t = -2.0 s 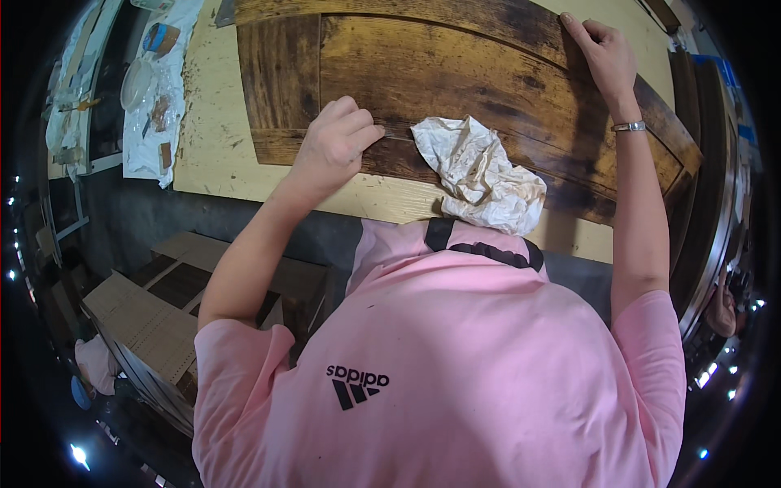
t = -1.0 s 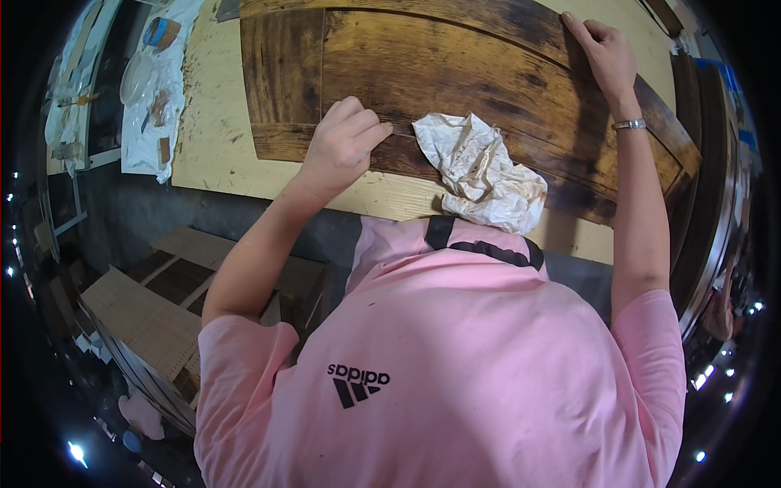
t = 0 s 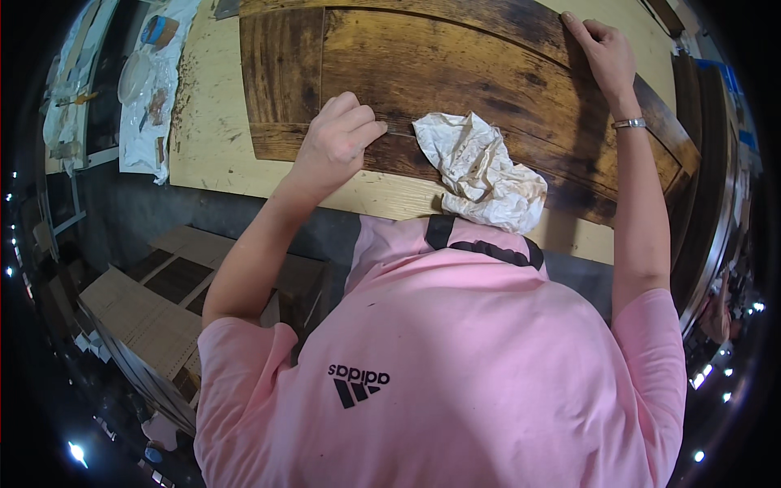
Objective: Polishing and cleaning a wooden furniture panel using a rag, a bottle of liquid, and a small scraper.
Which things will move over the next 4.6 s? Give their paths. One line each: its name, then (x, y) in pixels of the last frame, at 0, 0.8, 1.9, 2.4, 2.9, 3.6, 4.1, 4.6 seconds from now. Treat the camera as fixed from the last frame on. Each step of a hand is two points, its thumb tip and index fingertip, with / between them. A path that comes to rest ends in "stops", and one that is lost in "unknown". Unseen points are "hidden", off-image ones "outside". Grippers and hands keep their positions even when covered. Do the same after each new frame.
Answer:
wooden furniture panel: (471, 85) (471, 86) (469, 87) (464, 89) (453, 82) (467, 85) stops
small thin scraper: (394, 133) (392, 134) (387, 127) (280, 99) (307, 126) (392, 134) (396, 132) (397, 131)
left hand: (362, 134)/(381, 125) (362, 136)/(382, 127) (361, 131)/(377, 124) (274, 109)/(273, 98) (291, 135)/(292, 122) (354, 142)/(373, 131) (361, 135)/(377, 127) (364, 132)/(378, 127)
right hand: (565, 18)/(581, 37) (564, 19)/(584, 42) (565, 21)/(587, 45) (598, 37)/(613, 53) (648, 90)/(662, 101) (633, 61)/(653, 78) (623, 46)/(641, 59) (619, 42)/(639, 58)

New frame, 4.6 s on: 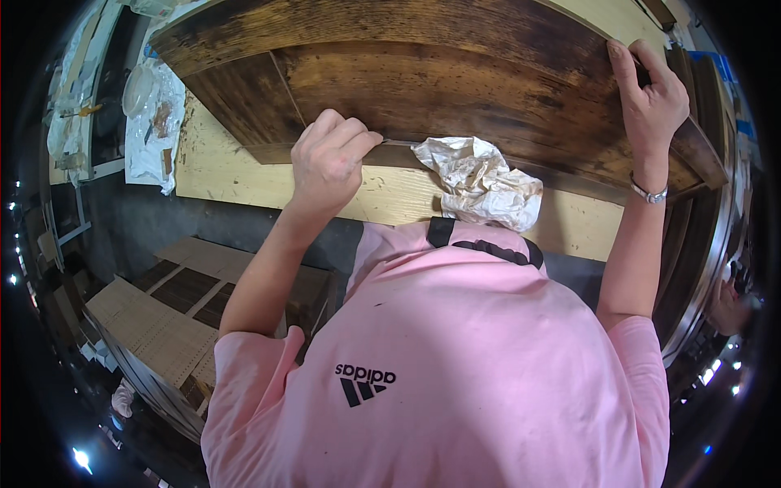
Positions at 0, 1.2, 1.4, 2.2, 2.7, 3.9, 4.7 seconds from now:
small thin scraper: (392, 142) (392, 143) (391, 142) (181, 134) (157, 133) (386, 143) (399, 144)
left hand: (360, 143)/(373, 137) (361, 148)/(375, 141) (364, 146)/(373, 141) (185, 139)/(182, 133) (165, 144)/(162, 140) (361, 149)/(373, 144) (377, 154)/(382, 149)
right hand: (603, 42)/(625, 57) (604, 49)/(630, 65) (602, 45)/(629, 62) (621, 55)/(642, 78) (615, 58)/(640, 77) (610, 51)/(635, 71) (607, 51)/(635, 70)

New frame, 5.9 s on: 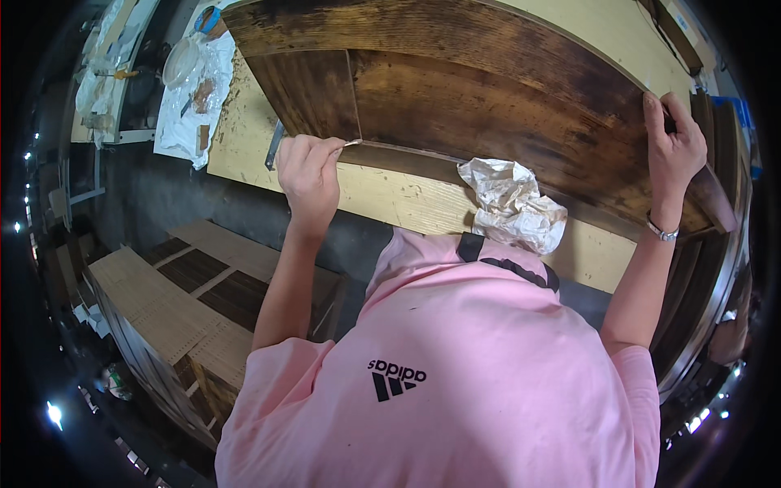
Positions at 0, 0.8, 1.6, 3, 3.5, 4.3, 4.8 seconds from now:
wooden furniture panel: (494, 110) (504, 105) (497, 114) (492, 164) stops
stained white rag: (512, 204) (512, 204) (518, 197) (518, 198) (476, 75) (396, 59) (443, 87)
small thin scraper: (350, 143) (317, 100) hidden hidden hidden hidden hidden
left hand: (336, 151)/(339, 145) (313, 115)/(312, 108) (499, 214)/(512, 174) (494, 185)/(506, 174) (443, 66)/(456, 56) (355, 48)/(371, 22) (447, 108)/(446, 80)
right hand: (642, 90)/(659, 111) (602, 42)/(623, 67) (552, 58)/(569, 77) (557, 88)/(565, 69) (558, 91)/(563, 87) (553, 100)/(560, 97) (539, 106)/(548, 76)

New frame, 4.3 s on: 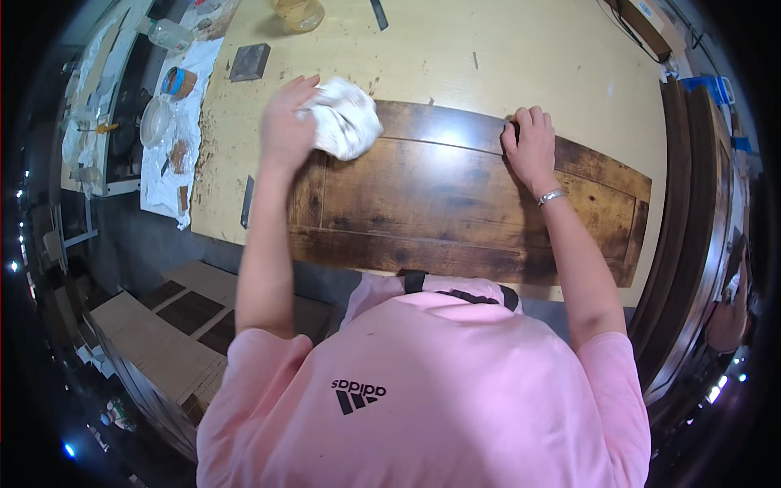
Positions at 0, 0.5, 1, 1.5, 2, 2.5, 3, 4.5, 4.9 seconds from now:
wooden furniture panel: (466, 195) (466, 195) (466, 195) (466, 195) (466, 195) (466, 195) (466, 195) (509, 194) (482, 188)
stained white rag: (343, 118) (388, 144) (381, 184) (493, 215) (590, 240) (608, 216) (560, 216) (233, 115) (384, 96)
left hand: (306, 110)/(318, 81) (395, 162)/(392, 133) (322, 193)/(325, 184) (332, 191)/(338, 187) (329, 193)/(334, 189) (322, 189)/(328, 190) (552, 231)/(573, 199) (225, 90)/(235, 85) (378, 77)/(365, 62)
right hand: (509, 127)/(516, 122) (489, 144)/(496, 110) (378, 203)/(364, 172) (498, 221)/(507, 190) (601, 252)/(607, 234) (597, 223)/(608, 202) (617, 204)/(629, 191) (663, 225)/(651, 213) (650, 227)/(641, 223)

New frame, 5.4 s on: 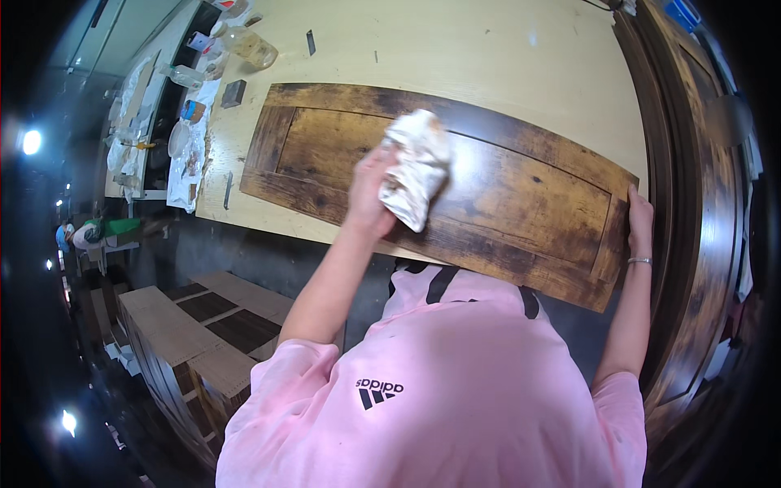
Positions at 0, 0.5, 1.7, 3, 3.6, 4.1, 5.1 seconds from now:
wooden furniture panel: (449, 181) (442, 178) (337, 154) stops
stained white rag: (415, 167) (379, 196) (283, 171) (229, 163) (242, 145) (253, 149) (322, 171)
clear bottle of yellowish liquid: (250, 48) (250, 48) (250, 48) (241, 58) (262, 116) (276, 103) (266, 45)
left hand: (389, 147)/(409, 138) (377, 210)/(381, 199) (252, 162)/(261, 152) (221, 159)/(230, 146) (234, 136)/(239, 118) (241, 140)/(247, 123) (330, 198)/(344, 189)
right hand: (631, 186)/(624, 200) (621, 193)/(636, 191) (299, 137)/(301, 139) (246, 64)/(248, 39) (278, 125)/(264, 95) (292, 103)/(282, 86) (382, 108)/(390, 97)

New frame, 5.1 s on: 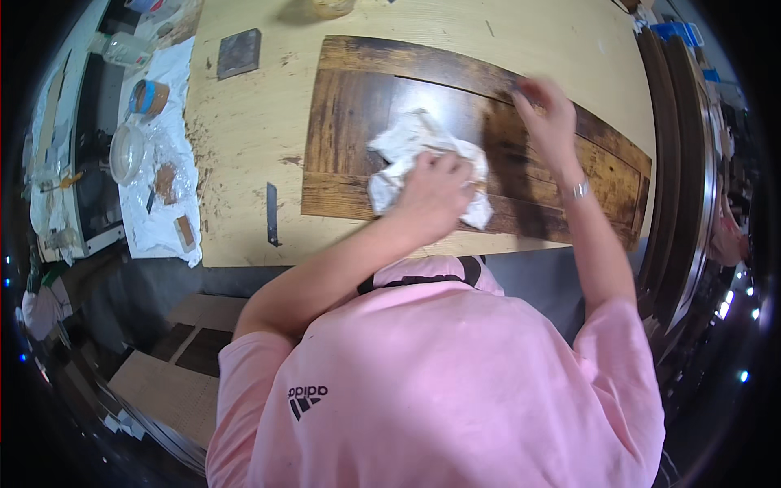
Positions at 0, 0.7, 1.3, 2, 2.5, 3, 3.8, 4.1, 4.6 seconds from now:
wooden furniture panel: (482, 149) (497, 162) (508, 161) (538, 168) (574, 174) (571, 175) (533, 168) (549, 179) (551, 182)
stained white rag: (425, 165) (404, 159) (511, 177) (591, 193) (608, 202) (577, 150) (295, 120) (380, 101) (623, 172)
left hand: (450, 201)/(467, 188) (407, 199)/(438, 187) (522, 223)/(539, 204) (587, 232)/(603, 219) (602, 236)/(615, 226) (578, 176)/(591, 156) (309, 88)/(279, 91) (396, 75)/(381, 59) (621, 199)/(633, 186)
right hand: (516, 98)/(521, 86) (568, 207)/(572, 203) (560, 206)/(566, 200) (626, 245)/(638, 244) (622, 239)/(628, 234) (622, 237)/(629, 231) (630, 219)/(627, 227) (621, 222)/(611, 231) (619, 226)/(608, 231)

